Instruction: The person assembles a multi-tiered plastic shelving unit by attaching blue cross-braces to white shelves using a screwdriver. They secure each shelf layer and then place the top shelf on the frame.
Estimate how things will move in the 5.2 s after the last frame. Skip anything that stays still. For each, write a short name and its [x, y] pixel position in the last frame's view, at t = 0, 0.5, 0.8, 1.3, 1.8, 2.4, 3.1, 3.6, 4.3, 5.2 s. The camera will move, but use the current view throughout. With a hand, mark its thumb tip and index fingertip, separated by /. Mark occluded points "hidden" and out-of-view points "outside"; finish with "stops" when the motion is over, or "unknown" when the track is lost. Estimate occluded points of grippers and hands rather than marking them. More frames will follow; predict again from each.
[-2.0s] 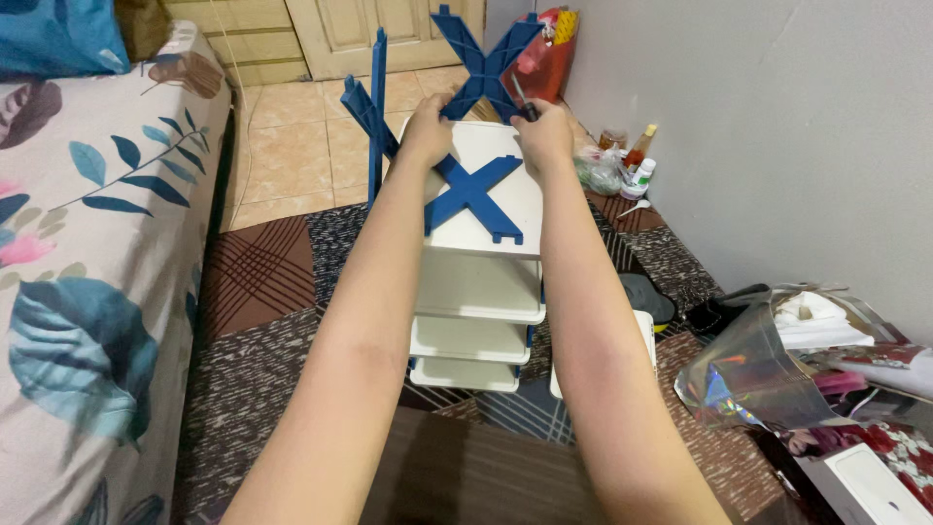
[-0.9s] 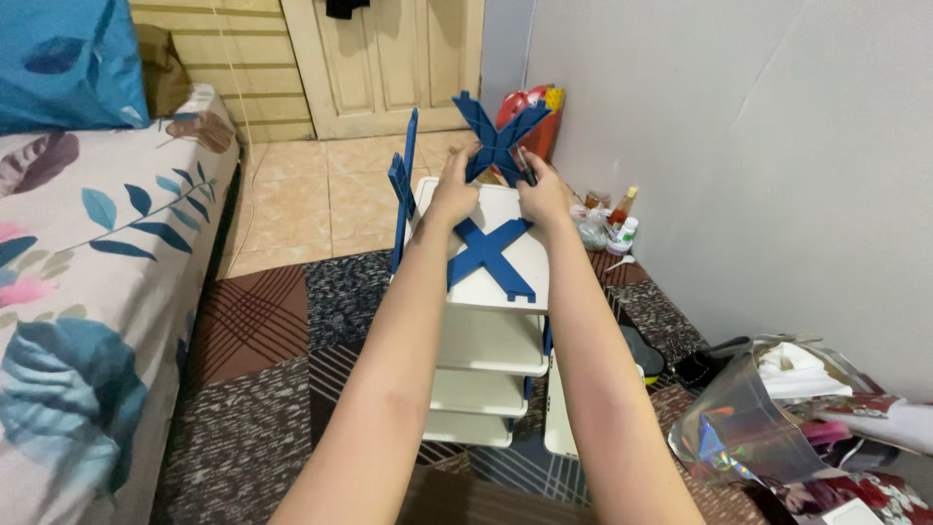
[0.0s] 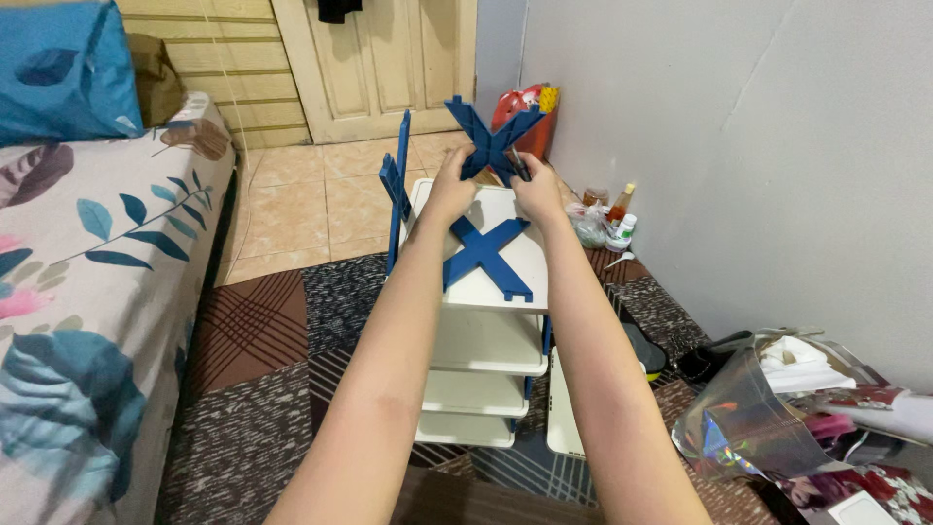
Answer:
white tiered shelving unit: [481, 314] [481, 314] [481, 314] [481, 314] [481, 314] [481, 314] [481, 314] [468, 303] [423, 315] [443, 314]
blue X-shaped cross-brace: [491, 146] [493, 141] [509, 138] [509, 138] [509, 138] [509, 138] [509, 138] [463, 129] [329, 160] [354, 171]
blue X-shaped cross-brace: [481, 249] [481, 249] [481, 247] [499, 201] [550, 190] [561, 192] [644, 191] [553, 165] [419, 141] [468, 135]
black-handled screwdriver: [520, 166] [523, 169] [564, 160] [623, 185] [618, 174] [693, 152] [652, 203] [563, 181] [469, 142] [523, 132]
left hand: [468, 185]/[473, 146] [470, 192]/[450, 159] [491, 262]/[491, 212] [515, 217]/[485, 150] [561, 179]/[491, 137] [539, 198]/[549, 137] [347, 114]/[349, 97] [381, 196]/[407, 205] [342, 272]/[320, 286] [362, 219]/[328, 187]
right hand: [513, 179]/[514, 156] [523, 178]/[524, 159] [555, 164]/[559, 158] [604, 185]/[604, 202] [581, 181]/[604, 180] [661, 159]/[672, 143] [628, 199]/[641, 202] [550, 185]/[562, 187] [443, 156]/[459, 145] [489, 143]/[512, 133]

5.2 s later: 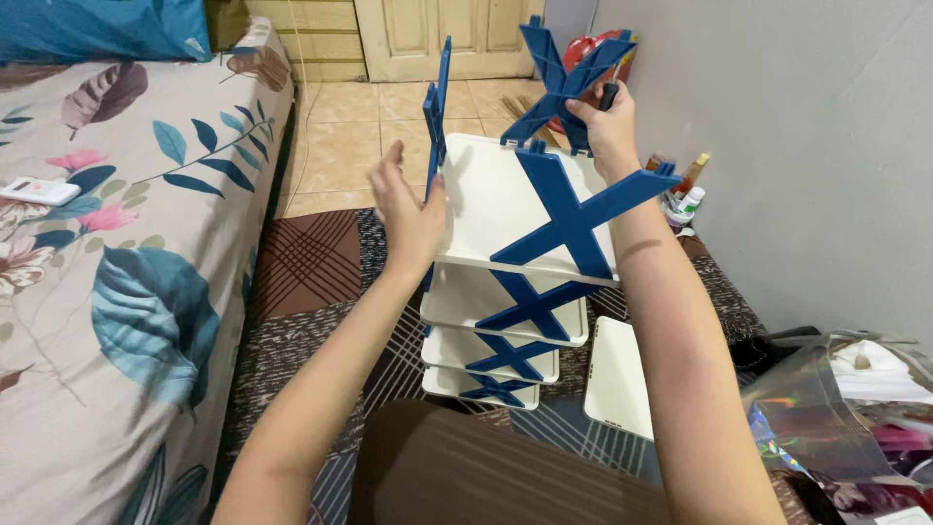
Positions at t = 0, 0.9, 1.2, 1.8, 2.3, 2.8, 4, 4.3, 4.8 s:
blue X-shaped cross-brace: [563, 93] [549, 95] [548, 96] [546, 95] [543, 97] [543, 93] [549, 105] stops
black-handled screwdriver: [608, 93] [596, 95] [597, 91] [588, 92] [621, 75] [565, 70] [573, 70] [563, 69] [558, 72]
left hand: [435, 175]/[405, 138] [518, 115]/[520, 106] [520, 114]/[521, 102] [513, 124]/[519, 111] [506, 128]/[512, 118] [500, 129]/[512, 117] stops
right hand: [568, 104]/[596, 95] [557, 106]/[583, 96] [558, 104]/[586, 96] [555, 107]/[576, 99] [610, 89]/[629, 69] [555, 82]/[570, 39] [557, 72]/[566, 65] [570, 80]/[575, 67] [570, 84]/[588, 78]

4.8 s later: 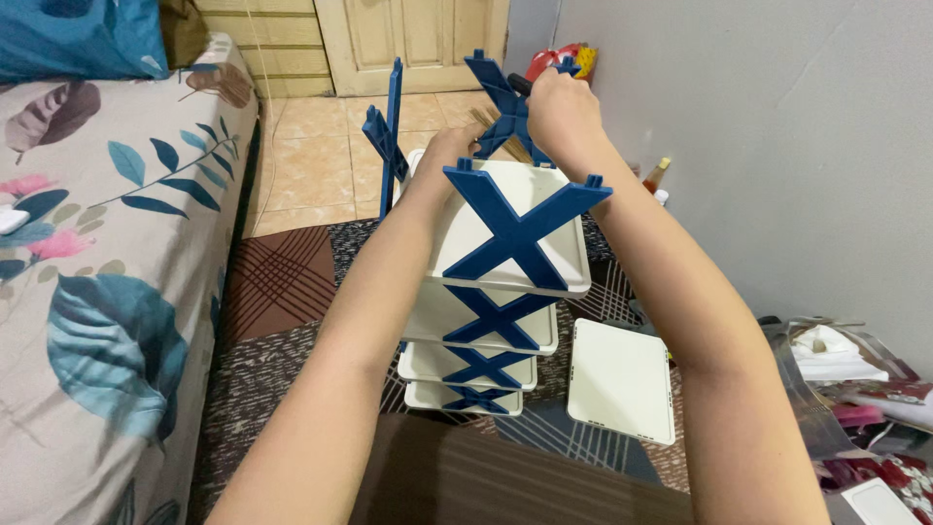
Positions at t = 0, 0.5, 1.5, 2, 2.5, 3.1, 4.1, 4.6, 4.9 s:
black-handled screwdriver: [522, 86] [531, 25] [532, 27] [532, 29] [579, 9] hidden [558, 40] [556, 98] [542, 120]
left hand: [470, 146]/[480, 135] [473, 159]/[483, 135] [473, 162]/[482, 143] [476, 162]/[483, 144] [485, 153]/[481, 141] [488, 144]/[486, 140] [488, 135]/[484, 114] [484, 150]/[477, 131] [510, 172]/[519, 166]
right hand: [535, 97]/[551, 90] [534, 43]/[546, 68] [521, 86]/[534, 112] [537, 31]/[544, 65] [571, 14]/[580, 26] [583, 7]/[583, 25] [553, 51]/[546, 76] [552, 118]/[555, 125] [536, 144]/[529, 137]

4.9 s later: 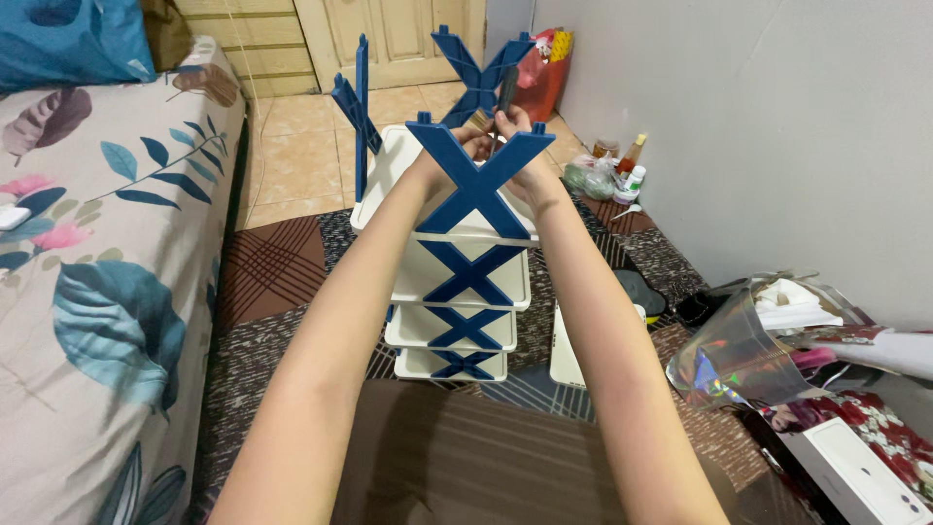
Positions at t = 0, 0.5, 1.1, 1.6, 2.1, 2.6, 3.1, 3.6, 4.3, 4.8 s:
white tiered shelving unit: [458, 254] [458, 254] [458, 254] [457, 250] [483, 207] [476, 226] [484, 246] [498, 252] stops
blue X-shaped cross-brace: [359, 118] [359, 118] [359, 118] [363, 114] [390, 189] [383, 224] [392, 254] [417, 256] stops
blue X-shaped cross-brace: [481, 86] [481, 86] [481, 86] [482, 86] [521, 107] [508, 146] [512, 177] [534, 181] [530, 178] [530, 174]
black-handled screwdriver: [507, 95] [504, 102] [533, 105] [552, 154] [580, 182] [567, 207] [573, 223] [548, 197] [584, 197] [548, 179]
left hand: [481, 145]/[490, 140] [487, 176]/[491, 166] [462, 166]/[454, 156] [394, 177]/[380, 189] [429, 225]/[404, 211] [449, 291]/[432, 319] [498, 201]/[456, 164] [517, 204]/[473, 171] [515, 202]/[471, 170] [511, 197]/[467, 165]
right hand: [503, 118]/[498, 112] [498, 129]/[498, 118] [517, 126]/[519, 124] [525, 165]/[538, 173] [550, 180]/[557, 181] [539, 201]/[547, 203] [554, 225]/[576, 224] [539, 210]/[550, 206] [564, 202]/[570, 194] [539, 205]/[551, 212]

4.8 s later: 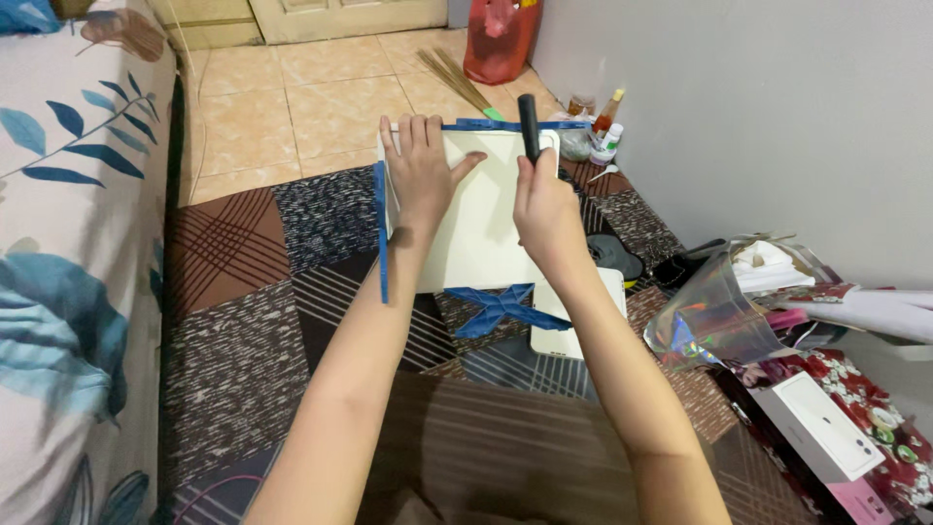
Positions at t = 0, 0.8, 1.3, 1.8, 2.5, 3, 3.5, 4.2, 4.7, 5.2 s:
white tiered shelving unit: [471, 211] [461, 188] [448, 186] [449, 185] [452, 191] [453, 194] [453, 193] [445, 179] [447, 183] [468, 186]
blue X-shaped cross-brace: [382, 229] [366, 186] [346, 186] [345, 188] [349, 190] [352, 197] [358, 192] [336, 176] [341, 180] [376, 190]
blue X-shaped cross-brace: [507, 125] [500, 95] [479, 90] [479, 89] [486, 96] [488, 100] [495, 98] [468, 81] [477, 88] [506, 97]
black-handled screwdriver: [529, 131] [545, 160] [468, 128] [452, 120] [469, 131] [471, 143] [454, 128] [505, 143] [522, 136] [538, 130]
left hand: [487, 153]/[436, 118] [479, 121]/[426, 89] [446, 125]/[398, 87] [440, 124]/[398, 91] [443, 125]/[413, 98] [420, 98]/[411, 99] [424, 97]/[417, 100] [412, 92]/[408, 83] [433, 99]/[417, 88] [471, 114]/[440, 100]
right hand: [521, 162]/[533, 169] [523, 153]/[540, 134] [449, 124]/[461, 108] [435, 120]/[453, 105] [449, 128]/[462, 119] [458, 146]/[476, 133] [439, 113]/[453, 106] [510, 161]/[510, 136] [523, 124]/[522, 110] [536, 133]/[544, 122]

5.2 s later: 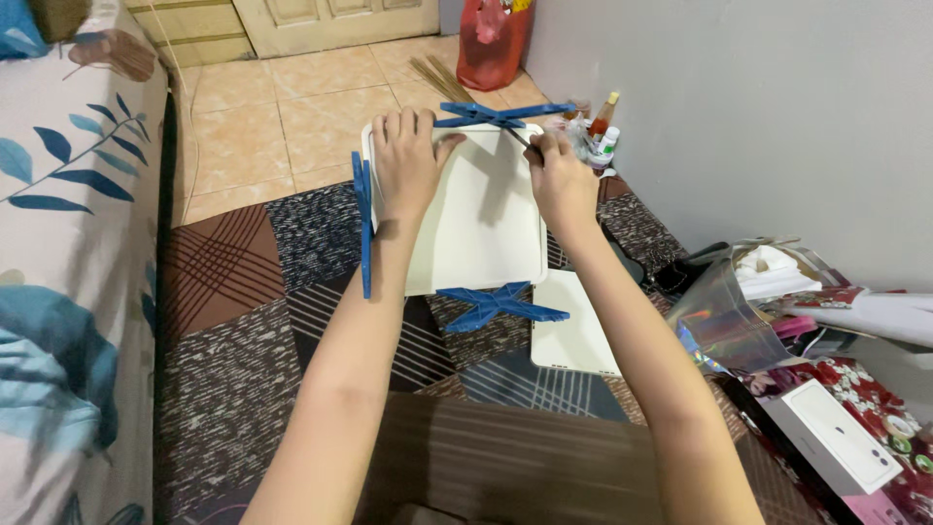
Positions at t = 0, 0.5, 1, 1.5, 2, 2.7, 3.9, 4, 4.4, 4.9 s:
white tiered shelving unit: [459, 209] [465, 211] [448, 199] [441, 181] [443, 155] [442, 148] [462, 189] [466, 188] [455, 188] [480, 182]
blue X-shaped cross-brace: [363, 219] [375, 219] [343, 214] [336, 177] [345, 133] [341, 110] outside outside outside outside
blue X-shaped cross-brace: [496, 117] [505, 112] [468, 98] [461, 74] [464, 37] [456, 14] [543, 24] [551, 37] [525, 20] [572, 46]
black-handled screwdriver: [529, 149] [532, 139] [551, 149] [541, 160] [548, 128] hidden [545, 204] [534, 217] [553, 174] [554, 181]
left hand: [460, 135]/[428, 122] [464, 130]/[439, 119] [436, 115]/[392, 99] [434, 173]/[413, 125] [402, 255]/[364, 210] [382, 184]/[381, 182] [450, 221]/[398, 190] [426, 215]/[390, 179] [402, 200]/[393, 183] [426, 184]/[418, 170]
right hand: [528, 153]/[536, 141] [540, 172]/[542, 138] [556, 161]/[564, 158] [507, 173]/[528, 172] [507, 140]/[532, 143] [504, 200]/[513, 187] [512, 206]/[520, 200] [502, 220]/[516, 220] [526, 185]/[549, 188] [532, 199]/[551, 200]

